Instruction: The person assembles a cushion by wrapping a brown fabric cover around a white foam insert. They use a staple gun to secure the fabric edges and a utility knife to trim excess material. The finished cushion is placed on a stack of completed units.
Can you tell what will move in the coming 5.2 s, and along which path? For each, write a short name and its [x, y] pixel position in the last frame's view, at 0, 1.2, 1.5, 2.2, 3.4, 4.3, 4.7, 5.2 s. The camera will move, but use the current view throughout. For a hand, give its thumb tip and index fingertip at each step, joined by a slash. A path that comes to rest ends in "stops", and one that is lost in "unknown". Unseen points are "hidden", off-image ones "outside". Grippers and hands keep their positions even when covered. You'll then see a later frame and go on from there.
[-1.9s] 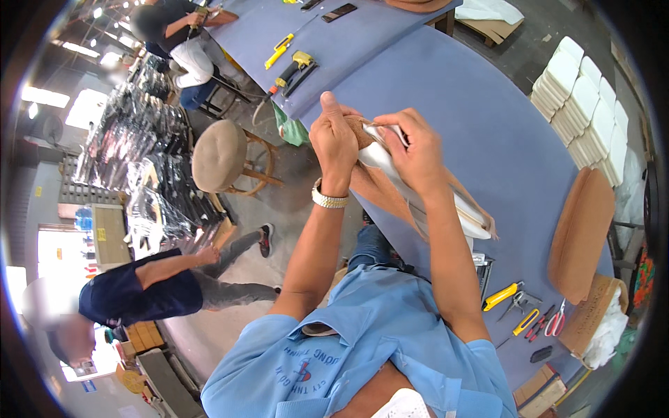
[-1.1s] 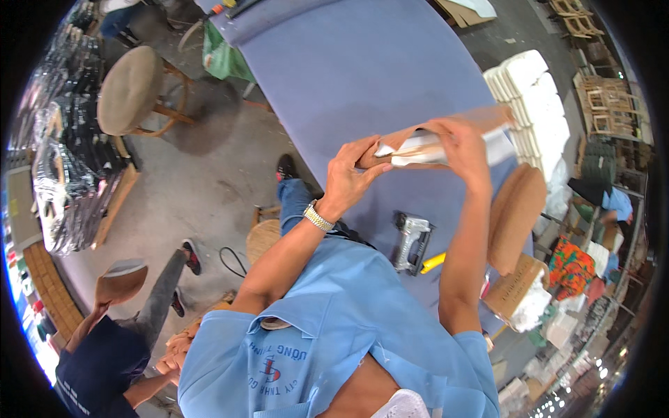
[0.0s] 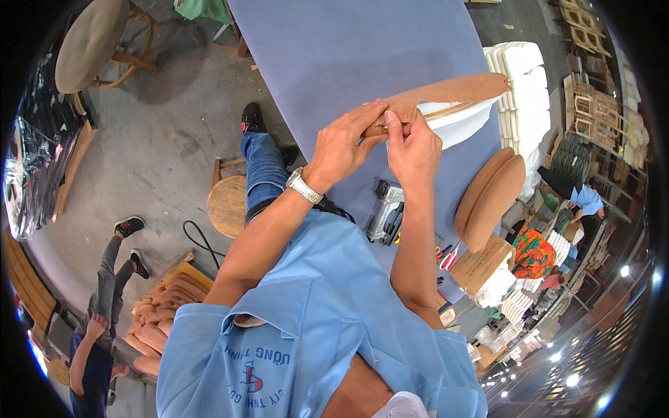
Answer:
brown fabric cushion with exposed white foam: [444, 106] [438, 108] [440, 111] [438, 107] [443, 107] [437, 110] [437, 107] [432, 97]
left hand: [378, 138]/[381, 103] [359, 126]/[359, 112] [366, 141]/[365, 114] [362, 136]/[361, 106] [359, 128]/[356, 99] [368, 137]/[361, 111] [370, 136]/[369, 96] [366, 131]/[361, 99]
right hand: [388, 111]/[397, 123] [382, 126]/[385, 125] [382, 132]/[385, 131] [372, 126]/[375, 124] [364, 120]/[367, 128] outside outside [502, 389]/[528, 384]

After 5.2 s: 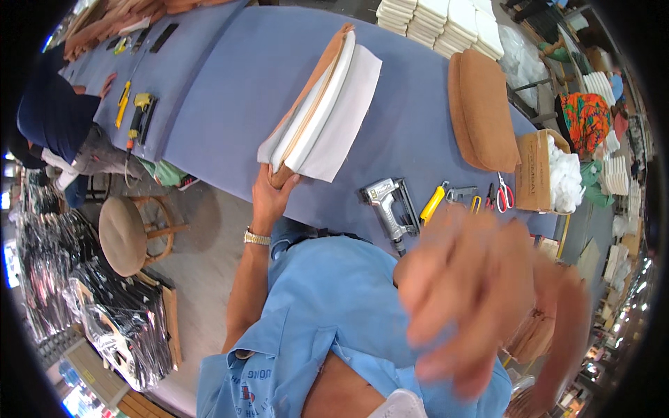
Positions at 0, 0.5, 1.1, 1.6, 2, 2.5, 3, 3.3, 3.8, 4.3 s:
brown fabric cushion with exposed white foam: [317, 108] [309, 132] [327, 150] [334, 173] [319, 163] [316, 163] [312, 162] [316, 158] [323, 157] [319, 153]
left hand: [297, 176]/[278, 160] [259, 202]/[247, 188] [265, 218]/[263, 188] [259, 242]/[259, 214] [244, 232]/[239, 200] [250, 227]/[244, 188] [232, 216]/[226, 187] [243, 208]/[233, 186] [254, 202]/[240, 178] [275, 191]/[256, 161]
right hand: [454, 365]/[506, 346] [393, 152]/[390, 145] [392, 109]/[389, 121] [402, 130]/[397, 142] [395, 110]/[392, 96] [373, 98]/[372, 91] [388, 89]/[384, 85] [392, 86]/[388, 83] [400, 88]/[394, 85] [326, 121]/[310, 82]

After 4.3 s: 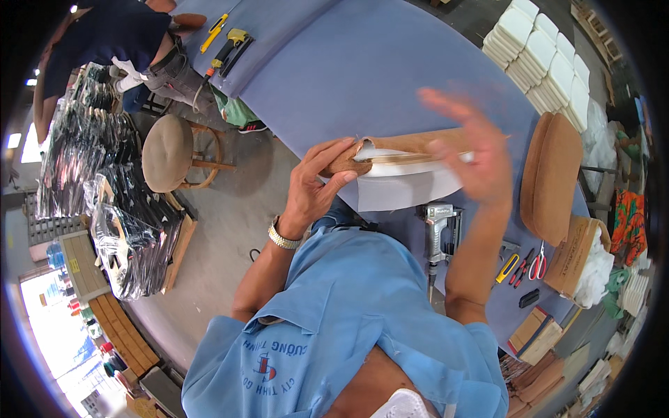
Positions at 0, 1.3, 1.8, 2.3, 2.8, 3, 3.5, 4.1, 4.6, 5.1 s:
brown fabric cushion with exposed white foam: [413, 160] [425, 166] [392, 151] [391, 159] [392, 154] [399, 174] [434, 202] [430, 200] [436, 199] [431, 196]
yellow utility knife: [483, 244] [483, 244] [483, 244] [483, 244] [483, 244] [483, 244] [483, 244] [483, 244] [480, 240] [470, 214]
left hand: [357, 176]/[349, 139] [354, 188]/[349, 155] [322, 169]/[318, 146] [302, 184]/[303, 170] [290, 187]/[289, 172] [295, 194]/[298, 181] [479, 191]/[484, 170] [465, 167]/[462, 164] [479, 169]/[480, 164] [473, 165]/[475, 161]
right hand: [440, 137]/[439, 93] [380, 162]/[371, 156] [426, 131]/[424, 118] [491, 155]/[494, 145] [468, 105]/[458, 103] [479, 134]/[468, 127] [493, 175]/[484, 158] [483, 201]/[490, 196] [469, 237]/[482, 239] [465, 197]/[465, 198]

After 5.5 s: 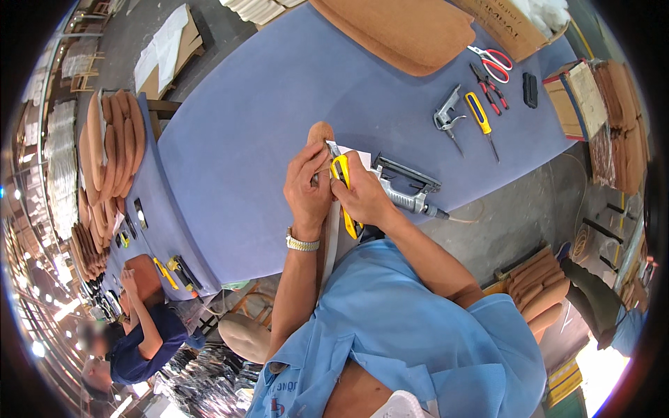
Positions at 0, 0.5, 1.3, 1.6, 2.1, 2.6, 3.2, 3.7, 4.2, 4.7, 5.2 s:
yellow utility knife: [344, 188] [341, 188] [339, 184] [342, 188] [337, 190] [342, 185] [340, 180] [340, 182] [340, 189] [360, 185] [362, 173]
left hand: [326, 161]/[325, 151] [320, 161]/[318, 159] [308, 155]/[307, 156] [310, 151]/[308, 154] [296, 145]/[294, 141] [314, 145]/[311, 135] [309, 144]/[307, 137] [308, 143]/[308, 134] [316, 142]/[318, 140] [342, 132]/[338, 127] [348, 121]/[345, 115]
right hand: [333, 182]/[345, 169] [331, 185]/[343, 171] [330, 182]/[338, 162] [333, 187]/[342, 169] [325, 184]/[338, 172] [328, 176]/[340, 163] [327, 174]/[338, 156] [326, 173]/[336, 161] [334, 176]/[338, 151] [352, 160]/[349, 149] [356, 154]/[355, 143]

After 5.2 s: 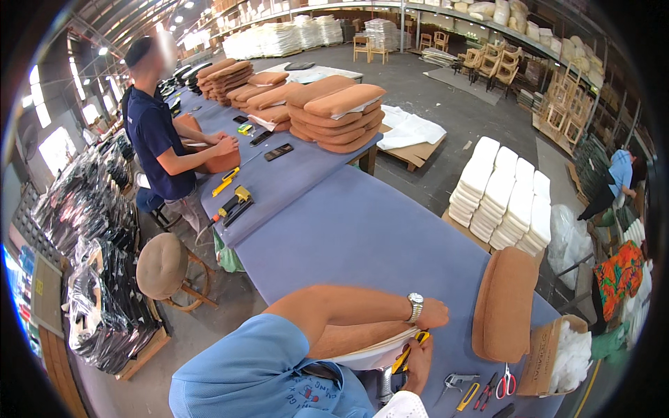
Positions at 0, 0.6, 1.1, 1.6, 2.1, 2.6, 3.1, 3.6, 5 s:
brown fabric cushion with exposed white foam: [361, 343] [365, 342] [369, 348] [369, 342] [368, 342] [370, 343] [375, 341] stops
yellow utility knife: [409, 352] [409, 352] [430, 372] [442, 359] stops
left hand: [428, 326]/[430, 322] [429, 323]/[429, 319] [426, 329]/[428, 326] [419, 323]/[421, 313] [417, 320]/[420, 311] [420, 320]/[432, 306] [417, 317]/[416, 313] [407, 345]/[421, 330] [400, 344]/[423, 331]
right hand: [411, 342]/[417, 338] [410, 342]/[416, 338] [434, 361]/[438, 360] [427, 334]/[441, 322] [420, 323]/[425, 319] [423, 323]/[426, 319] [421, 329]/[421, 327] [424, 337]/[418, 339] [419, 341]/[413, 349]

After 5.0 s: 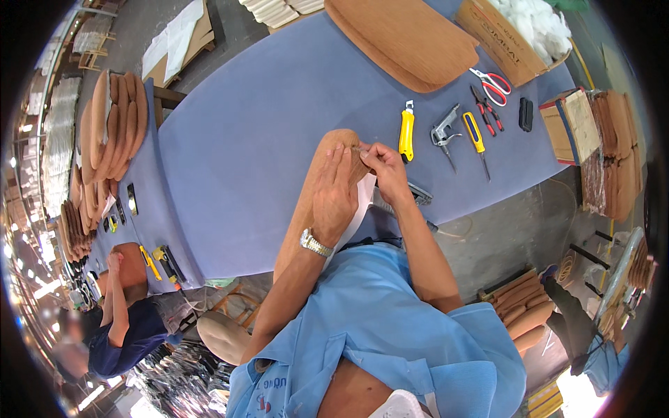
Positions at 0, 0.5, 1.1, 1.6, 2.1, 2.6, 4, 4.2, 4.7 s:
brown fabric cushion with exposed white foam: [324, 207] [324, 213] [324, 210] [339, 201] [344, 202] [347, 213] [349, 211] [353, 208] [361, 202]
left hand: [348, 180]/[346, 148] [325, 149]/[320, 148] [337, 153]/[334, 127] [346, 137]/[344, 123] [350, 138]/[348, 121] [359, 146]/[361, 136] [359, 147]/[362, 128] [361, 147]/[362, 128] [371, 144]/[370, 132]
right hand: [361, 153]/[367, 165] [342, 151]/[341, 133] [337, 139]/[338, 126] [353, 131]/[351, 122] [353, 128]/[355, 125] [360, 128]/[365, 124] [377, 123]/[379, 124] [375, 131]/[375, 121] [380, 138]/[379, 127]

